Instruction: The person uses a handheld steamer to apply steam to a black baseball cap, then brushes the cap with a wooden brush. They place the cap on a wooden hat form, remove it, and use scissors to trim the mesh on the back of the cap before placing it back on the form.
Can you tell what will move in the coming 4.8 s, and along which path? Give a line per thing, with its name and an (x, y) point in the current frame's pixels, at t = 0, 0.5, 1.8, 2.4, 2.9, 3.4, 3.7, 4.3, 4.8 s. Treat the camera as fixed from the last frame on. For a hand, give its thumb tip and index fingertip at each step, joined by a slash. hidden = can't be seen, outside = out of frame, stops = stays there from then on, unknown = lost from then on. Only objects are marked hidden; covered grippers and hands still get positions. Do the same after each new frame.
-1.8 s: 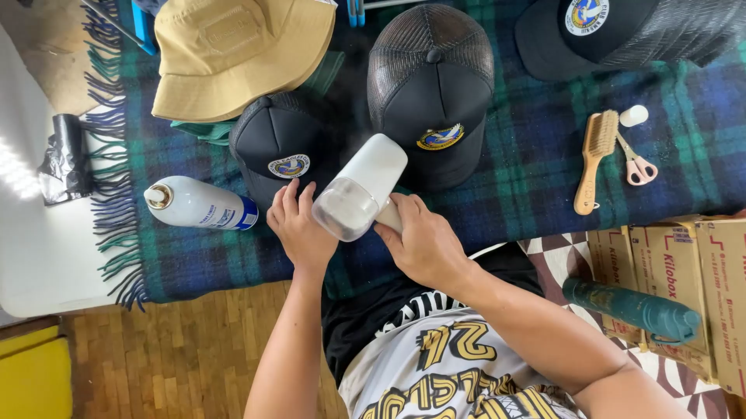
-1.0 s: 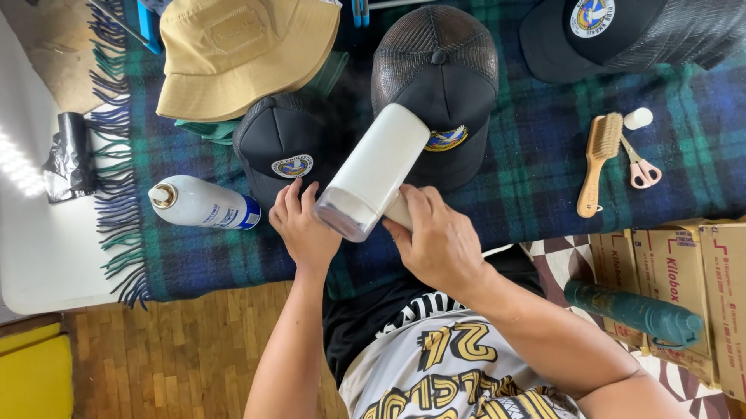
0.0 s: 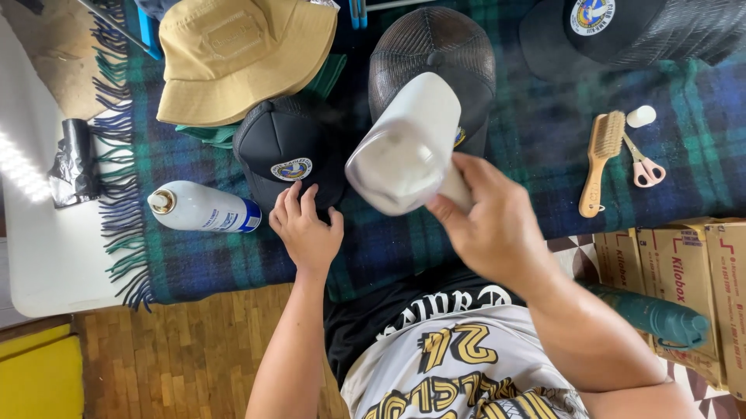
white handheld steamer: (408, 142) (558, 86) (545, 148) (533, 182) (506, 193) (499, 195) (461, 218) (378, 211) (372, 208)
right hand: (421, 200)/(441, 162) (564, 142)/(543, 136) (510, 184)/(508, 185) (506, 212)/(507, 214) (490, 233)/(493, 215) (489, 234)/(492, 216) (463, 261)/(467, 239) (403, 249)/(411, 223) (394, 242)/(405, 217)

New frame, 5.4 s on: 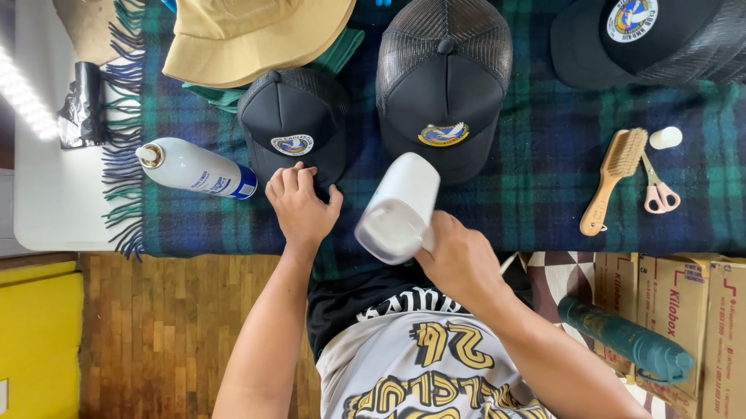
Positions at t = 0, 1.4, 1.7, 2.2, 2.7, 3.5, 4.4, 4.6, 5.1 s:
white handheld steamer: (399, 207) (542, 181) (507, 205) (499, 215) (532, 184) (491, 196) (351, 149) (398, 185) (555, 182)
left hand: (332, 189)/(315, 173) (335, 185)/(320, 168) (336, 183)/(321, 167) (338, 185)/(323, 167) (399, 186)/(390, 144) (402, 188)/(385, 139) (297, 167)/(290, 141) (307, 162)/(309, 145) (403, 160)/(398, 151)
right hand: (419, 246)/(434, 227) (519, 225)/(527, 197) (497, 244)/(511, 215) (500, 235)/(512, 237) (508, 222)/(516, 226) (487, 244)/(505, 209) (369, 197)/(389, 172) (413, 229)/(435, 206) (528, 220)/(535, 195)

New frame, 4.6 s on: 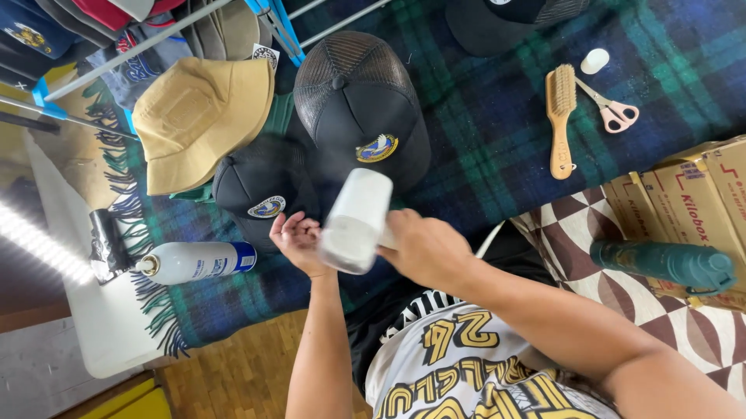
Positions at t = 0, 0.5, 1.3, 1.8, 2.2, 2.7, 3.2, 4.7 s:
white handheld steamer: (356, 220) (485, 161) (408, 158) (355, 92) (309, 99) (297, 137) (477, 101) (500, 86)
left hand: (281, 230)/(280, 216) (358, 195)/(355, 188) (374, 195)/(359, 188) (373, 193)/(359, 188) (375, 194)/(356, 187) (374, 195)/(361, 194) (375, 193)/(360, 190) (376, 196)/(366, 197)
right hand: (384, 252)/(395, 224) (478, 203)/(476, 178) (423, 204)/(423, 172) (374, 162)/(402, 143) (348, 154)/(384, 118) (336, 176)/(367, 140) (473, 160)/(468, 142) (505, 104)/(488, 109)

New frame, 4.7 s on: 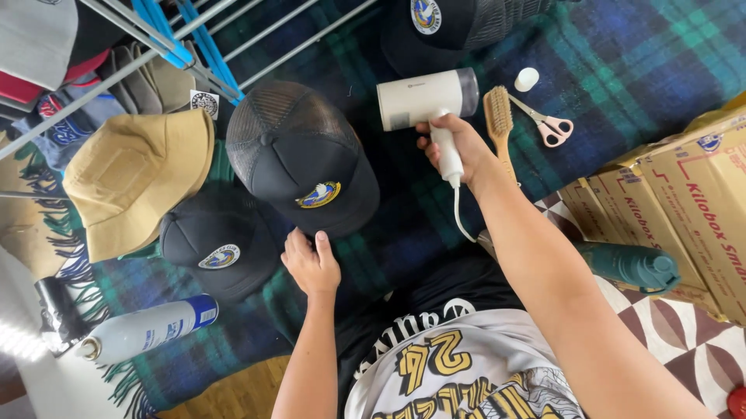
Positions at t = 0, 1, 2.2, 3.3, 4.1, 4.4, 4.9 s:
wooden brush: (501, 135) (500, 130) (383, 174) (308, 262) (325, 250) (285, 235) (233, 214)
left hand: (320, 231)/(312, 231) (322, 227)/(308, 220) (316, 234)/(306, 222) (340, 236)/(311, 220) (351, 233)/(318, 219) (339, 230)/(328, 225) (330, 228)/(327, 230)
right hand: (435, 121)/(421, 126) (513, 148)/(532, 113) (407, 181)/(402, 149) (351, 254)/(324, 238) (375, 241)/(342, 222) (336, 221)/(305, 217) (300, 196)/(266, 182)

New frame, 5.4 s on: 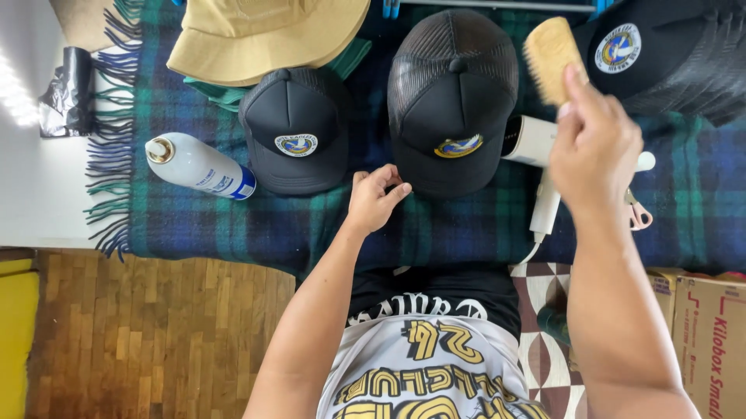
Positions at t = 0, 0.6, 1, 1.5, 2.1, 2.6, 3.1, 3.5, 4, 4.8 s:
wooden brush: (563, 79) (529, 119) (511, 156) (434, 240) (423, 231) (440, 184) (453, 220) (458, 224) (457, 237) (589, 220)
left hand: (407, 189)/(402, 183) (408, 184)/(403, 184) (412, 182)/(406, 184) (406, 183)/(403, 186) (378, 167)/(408, 169) (360, 161)/(399, 167) (364, 163)/(404, 167) (368, 166)/(401, 168) (383, 170)/(404, 174) (414, 162)/(421, 143)
right hand: (574, 108)/(572, 72) (535, 142)/(541, 109) (509, 175)/(524, 148) (441, 252)/(429, 245) (432, 246)/(419, 231) (449, 203)/(430, 176) (461, 238)/(449, 228) (456, 241)/(449, 240) (450, 250)/(444, 243) (567, 239)/(602, 223)

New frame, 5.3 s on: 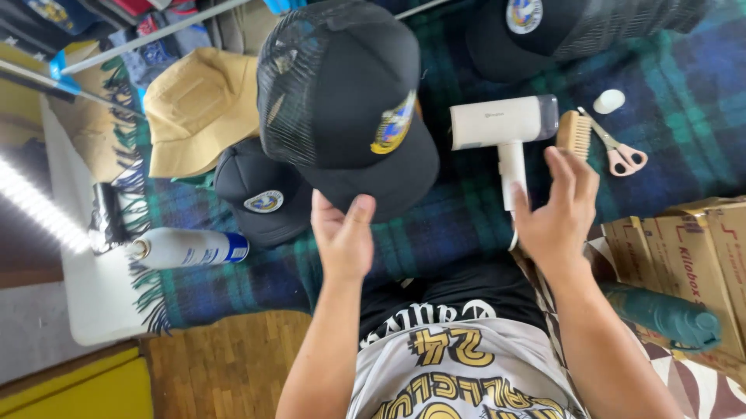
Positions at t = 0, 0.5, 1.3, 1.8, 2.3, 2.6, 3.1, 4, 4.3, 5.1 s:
wooden brush: (571, 145) (540, 164) stops
black mesh cap with yellow and blue logo: (346, 111) (431, 139) (405, 209) (416, 203) (419, 203) (417, 201) (365, 221) (426, 167) (395, 167) (417, 151)
left hand: (368, 204)/(345, 176) (337, 208)/(270, 195) (300, 210)/(297, 205) (378, 228)/(373, 226) (354, 224)/(355, 222) (353, 227)/(350, 221) (327, 261)/(345, 227) (398, 223)/(414, 213) (346, 206)/(364, 185) (451, 246)/(366, 177)
right hand: (514, 181)/(550, 144) (496, 208)/(500, 182) (481, 229)/(478, 224) (469, 236)/(467, 238) (470, 235)/(465, 227) (467, 229)/(463, 215) (404, 340)/(412, 218) (389, 266)/(426, 189) (475, 195)/(445, 174) (447, 207)/(435, 200)

